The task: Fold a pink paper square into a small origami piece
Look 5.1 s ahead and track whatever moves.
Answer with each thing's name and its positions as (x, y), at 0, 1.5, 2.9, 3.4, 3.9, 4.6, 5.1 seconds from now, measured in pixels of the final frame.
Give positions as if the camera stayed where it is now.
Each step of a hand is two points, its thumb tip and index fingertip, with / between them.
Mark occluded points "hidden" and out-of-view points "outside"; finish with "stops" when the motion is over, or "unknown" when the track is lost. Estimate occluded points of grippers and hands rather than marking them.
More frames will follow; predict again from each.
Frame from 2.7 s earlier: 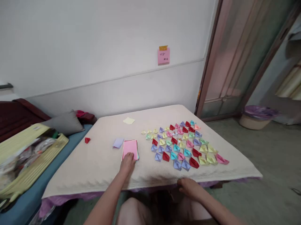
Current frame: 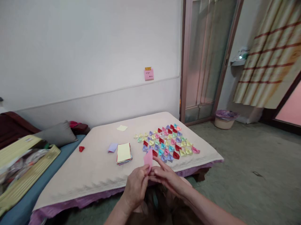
pink paper square: (149, 159) (164, 212) (129, 202) (128, 201) (142, 202) outside outside
left hand: (146, 178)/(150, 172) outside/(157, 217) (130, 203)/(128, 202) (130, 205)/(127, 201) (141, 207)/(140, 205) outside outside
right hand: (156, 170)/(152, 157) (173, 216)/(171, 213) unknown

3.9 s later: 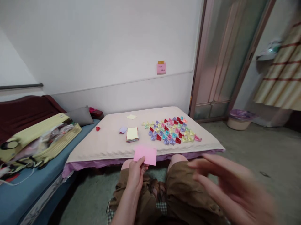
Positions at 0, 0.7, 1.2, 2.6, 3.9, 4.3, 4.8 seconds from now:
pink paper square: (145, 155) (164, 166) (163, 164) (171, 166) (169, 166) (168, 167) (169, 173)
left hand: (145, 157)/(144, 157) (163, 165)/(167, 167) (172, 173)/(173, 174) (162, 172)/(164, 168) (166, 175)/(154, 160) (166, 174)/(153, 161) (169, 176)/(167, 170)

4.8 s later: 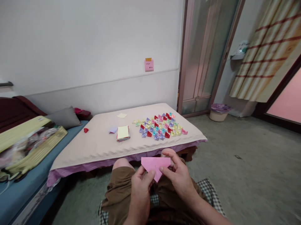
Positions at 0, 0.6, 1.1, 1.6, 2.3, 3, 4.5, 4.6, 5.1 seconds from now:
pink paper square: (156, 166) (155, 168) (155, 170) (155, 171) (155, 174) (155, 177) (153, 174) (155, 173) (157, 179)
left hand: (156, 169)/(154, 164) (157, 171)/(156, 174) (150, 168)/(152, 173) (152, 170)/(153, 170) (153, 172)/(153, 172) (150, 177)/(146, 166) (148, 175)/(150, 175) (147, 175)/(149, 177) (155, 177)/(156, 180)
right hand: (162, 167)/(162, 154) (161, 169)/(160, 158) (160, 171)/(161, 165) (161, 172)/(161, 169) (158, 177)/(158, 170) (159, 177)/(158, 174) (164, 169)/(162, 172) (164, 169)/(164, 173) (162, 174)/(164, 177)

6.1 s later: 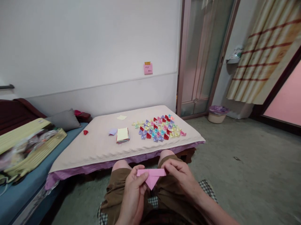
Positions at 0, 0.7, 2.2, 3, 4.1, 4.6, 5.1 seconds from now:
pink paper square: (152, 176) (159, 175) (154, 180) (154, 182) (157, 187) (162, 191) (163, 193)
left hand: (148, 171)/(143, 167) (150, 171)/(151, 171) (148, 171)/(149, 170) (151, 170)/(153, 175) (150, 171)/(153, 175) (153, 176)/(152, 175) (153, 175)/(154, 179)
right hand: (165, 164)/(164, 170) (162, 172)/(161, 173) (155, 177)/(152, 174) (155, 178)/(152, 176) (158, 178)/(160, 184) (161, 181)/(162, 185) (161, 183)/(162, 187)

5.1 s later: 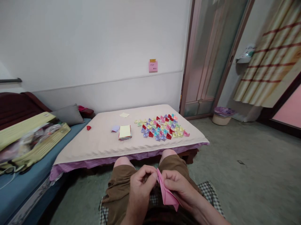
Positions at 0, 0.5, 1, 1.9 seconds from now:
pink paper square: (166, 192) (167, 194) (167, 194) (158, 178)
left hand: (156, 174)/(157, 178) (158, 173)/(158, 178) (158, 176)/(156, 183) (151, 170)/(149, 175)
right hand: (165, 182)/(165, 186) (165, 184)/(165, 186) (164, 184)/(166, 186) (164, 174)/(166, 179)

